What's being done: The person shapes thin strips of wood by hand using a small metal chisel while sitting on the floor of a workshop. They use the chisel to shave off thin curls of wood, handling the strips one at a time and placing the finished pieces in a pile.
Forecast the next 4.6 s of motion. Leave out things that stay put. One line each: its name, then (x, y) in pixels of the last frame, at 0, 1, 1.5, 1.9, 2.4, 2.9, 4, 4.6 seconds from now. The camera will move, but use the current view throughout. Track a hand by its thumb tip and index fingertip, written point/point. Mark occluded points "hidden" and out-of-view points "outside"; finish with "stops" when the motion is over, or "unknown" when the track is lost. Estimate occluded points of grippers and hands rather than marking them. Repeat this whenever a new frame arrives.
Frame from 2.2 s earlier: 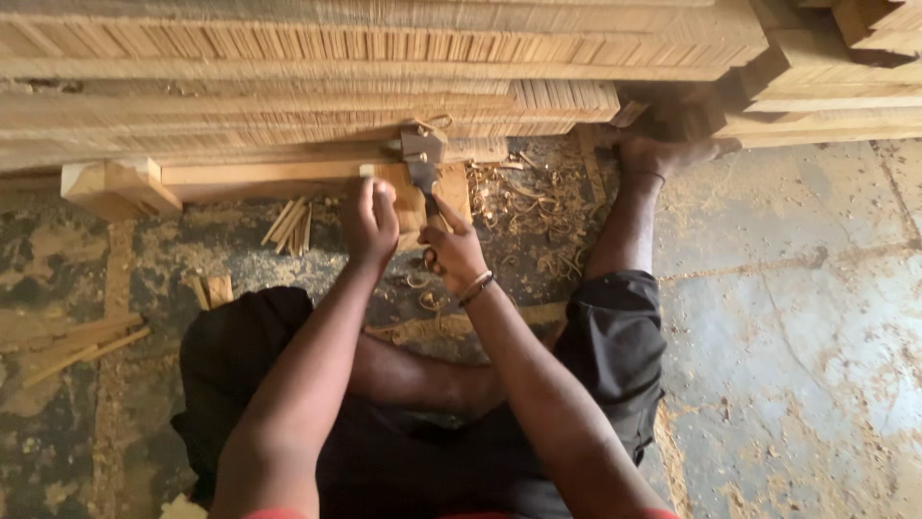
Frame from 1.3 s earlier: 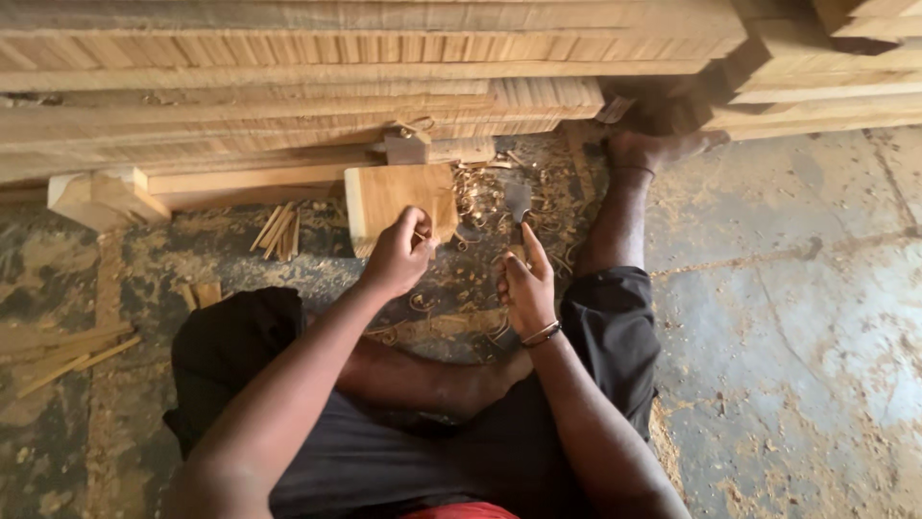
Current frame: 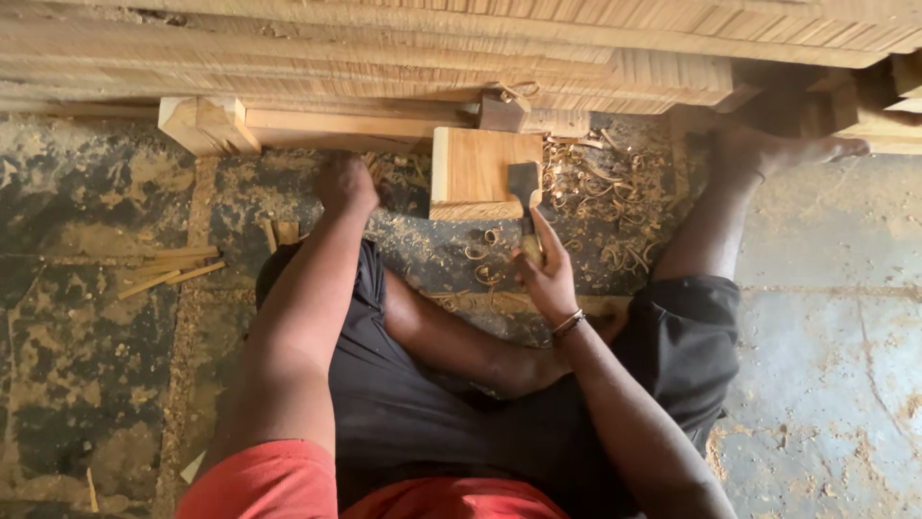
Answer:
wide-bladed metal chisel: (527, 216) (518, 242) stops
bundle of short wood strips: hidden (492, 265) (514, 254) (517, 254) (518, 255) (520, 259) (525, 264) (518, 267)
left hand: (368, 193)/(351, 177) (503, 261)/(510, 252) (511, 266)/(513, 260) (514, 268)/(516, 265) (517, 264)/(516, 261) (523, 268)/(519, 265) (524, 268)/(520, 267) (501, 251)/(506, 251)
right hand: (515, 251)/(535, 210) (539, 268)/(549, 241) (537, 252)/(534, 253) (543, 252)/(540, 263) (532, 255)/(530, 259) (534, 252)/(531, 257) (530, 251)/(525, 259) (553, 250)/(530, 247)

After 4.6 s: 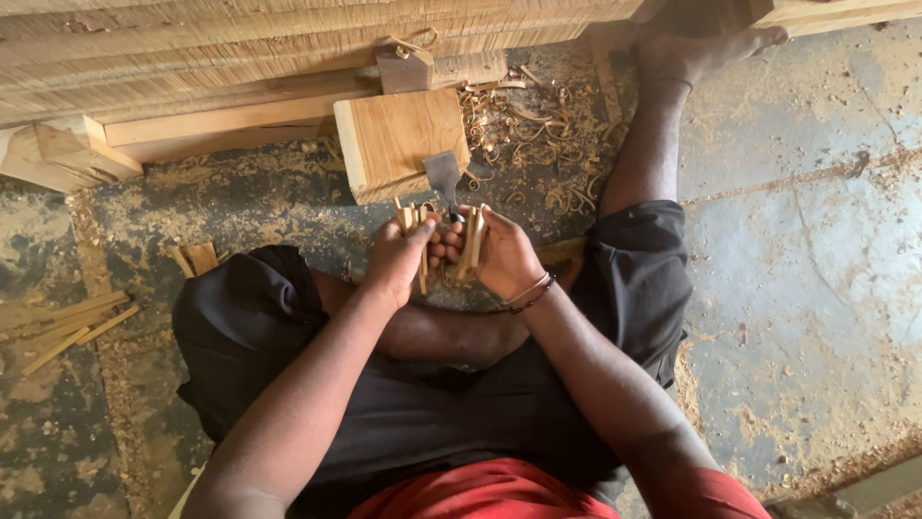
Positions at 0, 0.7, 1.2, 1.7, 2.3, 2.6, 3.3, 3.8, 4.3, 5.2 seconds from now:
left hand: (432, 221)/(438, 219) (464, 247)/(443, 234) (451, 245)/(443, 243) (453, 248)/(444, 241) (465, 242)/(446, 237) (442, 232)/(444, 222) (443, 228)/(442, 222) (455, 234)/(453, 232) (437, 225)/(440, 216) (443, 222)/(444, 219)
right hand: (486, 208)/(462, 210) (468, 228)/(456, 213) (464, 238)/(448, 215) (466, 240)/(451, 216) (479, 223)/(462, 220) (471, 217)/(471, 218) (496, 201)/(490, 210) (468, 217)/(462, 228) (460, 225)/(457, 229) (484, 206)/(467, 213)

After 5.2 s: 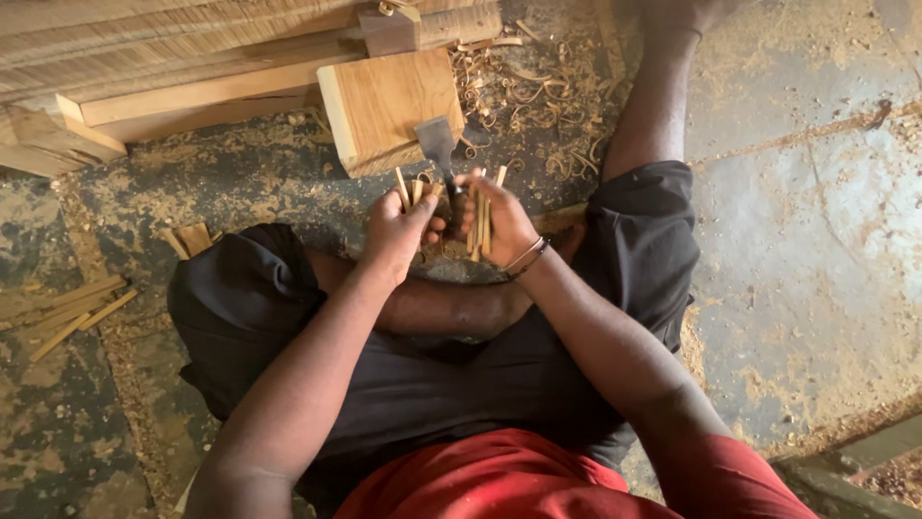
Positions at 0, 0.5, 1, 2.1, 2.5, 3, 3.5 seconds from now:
bundle of short wood strips: (452, 211) (463, 208) (470, 208) (432, 229) (431, 223) (414, 215) (419, 221)
left hand: (431, 195)/(433, 191) (415, 189)/(425, 188) (426, 199)/(428, 194) (412, 197)/(444, 211) (407, 184)/(435, 196) (403, 195)/(416, 204) (434, 205)/(420, 195)
right hand: (475, 175)/(457, 184) (479, 167)/(470, 179) (484, 178)/(472, 185) (436, 233)/(439, 215) (443, 236)/(452, 185) (432, 251)/(437, 195) (481, 202)/(441, 212)

